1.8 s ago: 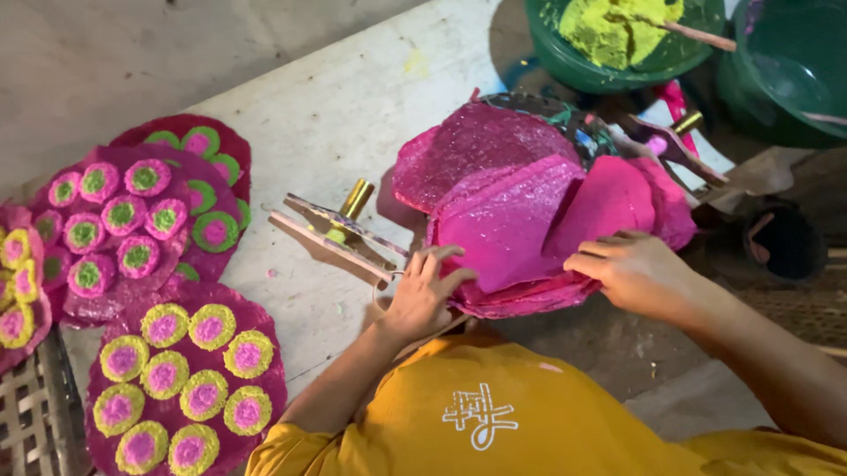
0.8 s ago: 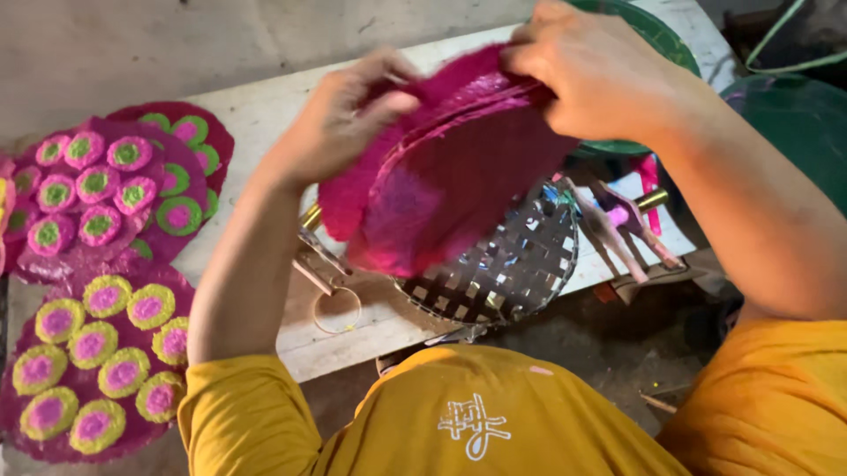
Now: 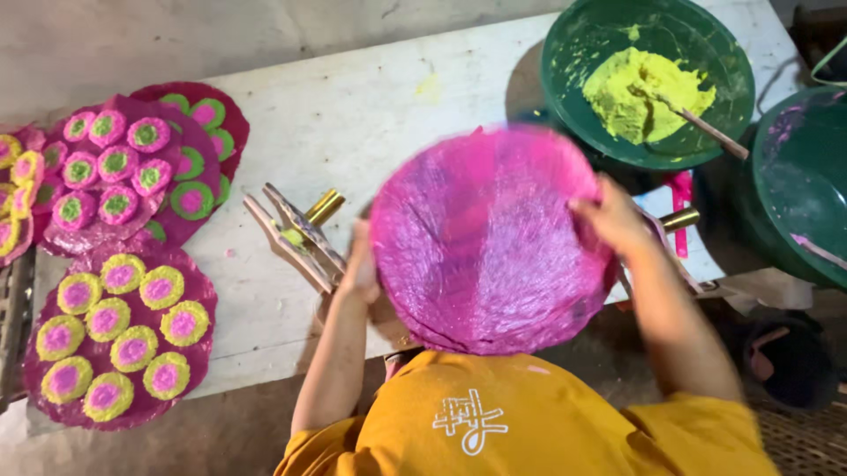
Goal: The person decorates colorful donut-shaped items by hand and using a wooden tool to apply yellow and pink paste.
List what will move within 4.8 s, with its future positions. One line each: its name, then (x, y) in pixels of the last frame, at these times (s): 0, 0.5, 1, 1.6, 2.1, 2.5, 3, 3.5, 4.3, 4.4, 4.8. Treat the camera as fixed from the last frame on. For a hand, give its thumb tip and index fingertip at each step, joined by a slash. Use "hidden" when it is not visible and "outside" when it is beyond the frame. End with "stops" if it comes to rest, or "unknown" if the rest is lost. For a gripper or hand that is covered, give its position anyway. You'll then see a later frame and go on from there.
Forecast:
stack of round pink plastic sheets: (490, 241) (492, 239) (494, 194) (463, 185) (464, 221) (461, 228) (453, 228) stops
small white ring mold: (338, 299) (338, 299) (338, 299) (338, 299) (338, 299) (338, 299) (340, 300) (344, 300) (439, 263) stops
wooden press with brass nozzle and yellow plunger: (299, 234) (299, 234) (299, 234) (299, 234) (299, 234) (299, 234) (299, 234) (299, 234) (246, 192) (279, 172) (478, 164)
left hand: (396, 238)/(393, 215) (408, 249)/(367, 221) (417, 266)/(423, 258) (383, 243)/(393, 236) (371, 265)/(376, 257) (394, 281)/(387, 272) (343, 311)/(319, 309) (320, 314)/(317, 308) (302, 229)/(229, 215) (331, 225)/(249, 203) (464, 287)/(465, 236)
right hand: (564, 197)/(574, 167) (577, 238)/(625, 213) (580, 230)/(581, 207) (540, 241)/(540, 217) (528, 268)/(527, 248) (530, 274)/(518, 263) (596, 259)/(622, 239) (622, 237)/(651, 213) (478, 253)/(481, 227) (429, 272)/(430, 226) (474, 241)/(473, 208)

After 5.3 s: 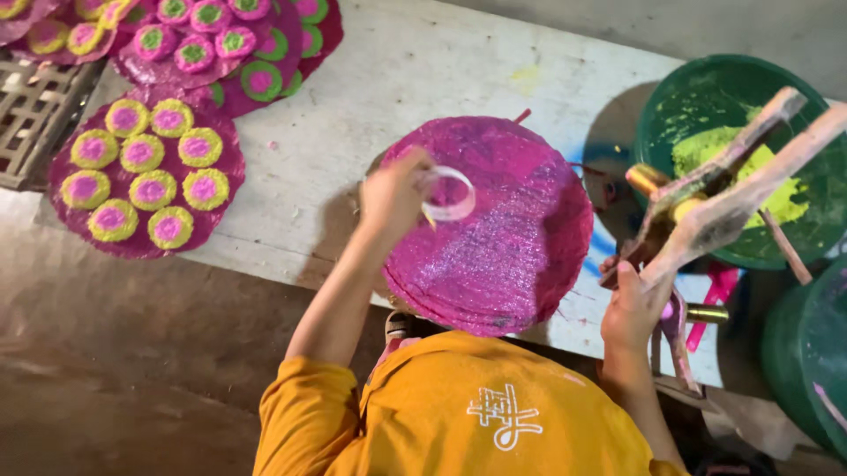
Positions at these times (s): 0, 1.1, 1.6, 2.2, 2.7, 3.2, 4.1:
small white ring mold: (447, 193) (458, 162) stops
wooden press with brass nozzle and yellow plunger: (699, 209) (458, 221) (429, 191) (435, 178) (447, 182) (448, 156) (506, 305)
left hand: (420, 188)/(428, 172) (335, 138)/(391, 122) (316, 145)/(345, 158) (334, 137)/(358, 152) (349, 152)/(369, 164) (430, 227)/(399, 181) (502, 315)/(534, 295)
right hand: (623, 269)/(669, 234) (529, 225)/(514, 270) (472, 193)/(503, 226) (466, 185)/(481, 192) (480, 187)/(512, 205) (482, 180)/(490, 182) (549, 362)/(577, 320)

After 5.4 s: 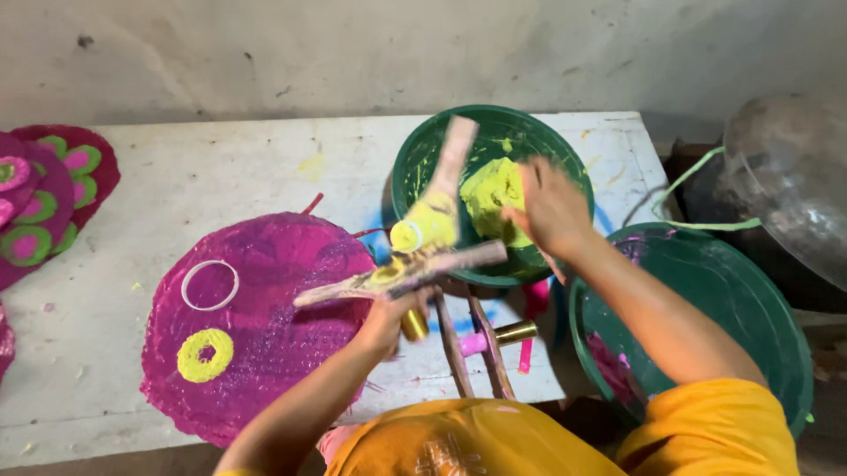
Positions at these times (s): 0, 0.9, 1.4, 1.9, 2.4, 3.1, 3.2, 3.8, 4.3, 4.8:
wooden press with brass nozzle and yellow plunger: (417, 254) (406, 195) (394, 182) (264, 255) (233, 337) (162, 353) (176, 345) (166, 349) (143, 358) (104, 350)
wooden spatula with yellow paste: (543, 245) hidden hidden (396, 234) (280, 331) (245, 325) (230, 321) (227, 320) (241, 330) (231, 321)
left hand: (423, 297)/(428, 295) (426, 216)/(426, 214) (410, 200)/(410, 199) (285, 252)/(272, 220) (244, 351)/(237, 326) (179, 354)/(139, 319) (185, 355)/(147, 317) (184, 347)/(169, 321) (180, 353)/(162, 321) (138, 344)/(102, 313)
right hand: (512, 217)/(519, 183) (494, 191)/(494, 193) (468, 230)/(467, 231) (409, 237)/(401, 237) (279, 344)/(268, 336) (247, 340)/(230, 328) (232, 339)/(228, 333) (230, 330)/(210, 319) (256, 345)/(234, 332) (255, 337)/(233, 324)

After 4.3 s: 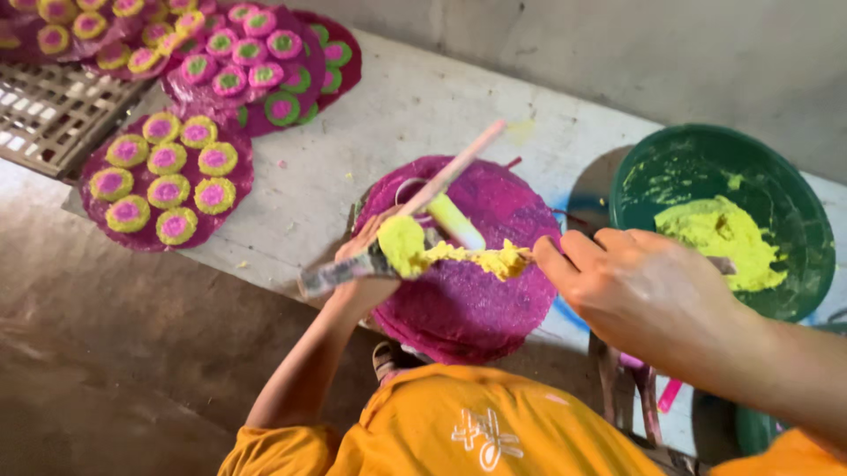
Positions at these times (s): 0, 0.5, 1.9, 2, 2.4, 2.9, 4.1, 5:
small white ring mold: (416, 198) (416, 198) (416, 198) (416, 198) (416, 198) (416, 198) (412, 248) (406, 242)
wooden press with brass nozzle and yellow plunger: (405, 241) (382, 221) (461, 222) (512, 248) (469, 302) (440, 294) (538, 227) (460, 252)
wooden spatula with yellow paste: (523, 257) (512, 244) (707, 243) (716, 243) stops
left hand: (437, 250)/(426, 216) (407, 227)/(390, 189) (461, 266)/(467, 237) (492, 297)/(510, 274) (473, 331)/(469, 305) (442, 326)/(454, 303) (420, 292)/(421, 260) (373, 206)/(383, 181)
right hand: (563, 279)/(543, 258) (546, 269)/(531, 249) (679, 231)/(717, 190) (641, 236)/(676, 166) (543, 326)/(524, 278) (485, 316)/(476, 238) (537, 299)/(513, 267) (530, 257)/(515, 290)

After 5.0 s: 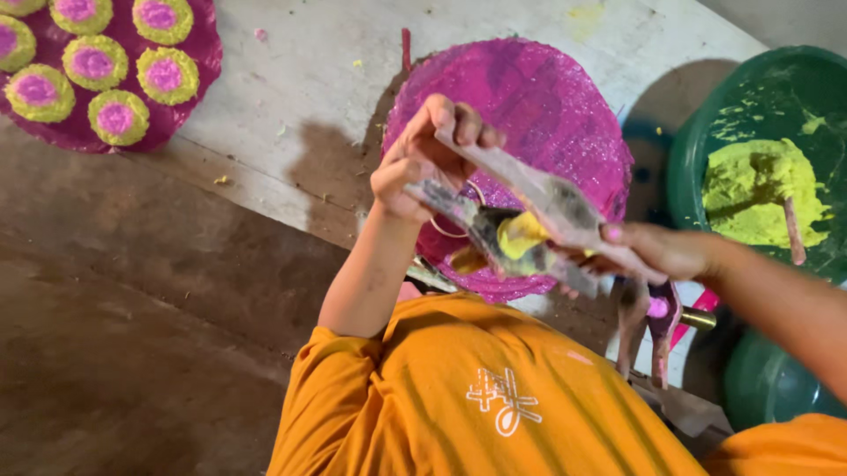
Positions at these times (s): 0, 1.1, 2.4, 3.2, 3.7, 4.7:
small white ring mold: (455, 208) (455, 208) (452, 145) (447, 153) (447, 153) (458, 151)
wooden press with brass nozzle and yellow plunger: (523, 227) (473, 167) (653, 188) (471, 116) (485, 113) (654, 181)
left hand: (424, 171)/(441, 134) (353, 76)/(380, 88) (453, 186)/(446, 96) (350, 29)/(381, 44) (387, 33)/(401, 45) (447, 188)/(464, 101)
right hand: (600, 232)/(558, 252) (524, 189)/(531, 218) (720, 254)/(604, 229) (517, 124)/(528, 185) (523, 122)/(535, 158) (692, 244)/(610, 230)

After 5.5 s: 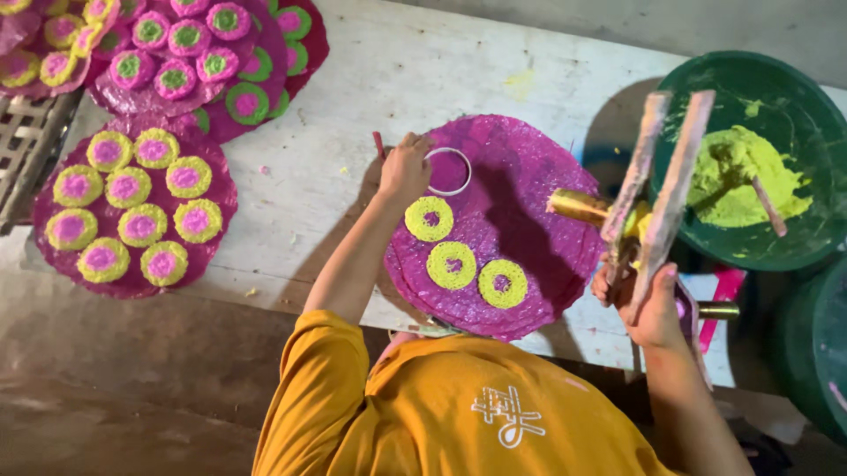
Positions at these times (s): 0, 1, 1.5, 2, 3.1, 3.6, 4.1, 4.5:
small white ring mold: (446, 172) (446, 169) (446, 169) (446, 169) (453, 174) (536, 216) (551, 223) (551, 223)
wooden press with brass nozzle and yellow plunger: (641, 216) (454, 164) (452, 148) (516, 139) (649, 224) (622, 234) (540, 370) (566, 377)
left hand: (425, 163)/(432, 146) (354, 116)/(379, 134) (357, 100)/(379, 116) (422, 124)/(440, 119) (465, 201)/(433, 141) (525, 249)/(540, 180) (523, 349)/(537, 341) (496, 327)/(518, 311)
right hand: (678, 273)/(603, 261) (485, 160)/(516, 200) (481, 150)/(495, 175) (561, 144)/(564, 186) (676, 283)/(610, 275) (625, 292)/(608, 269) (641, 413)/(630, 350) (725, 462)/(679, 423)

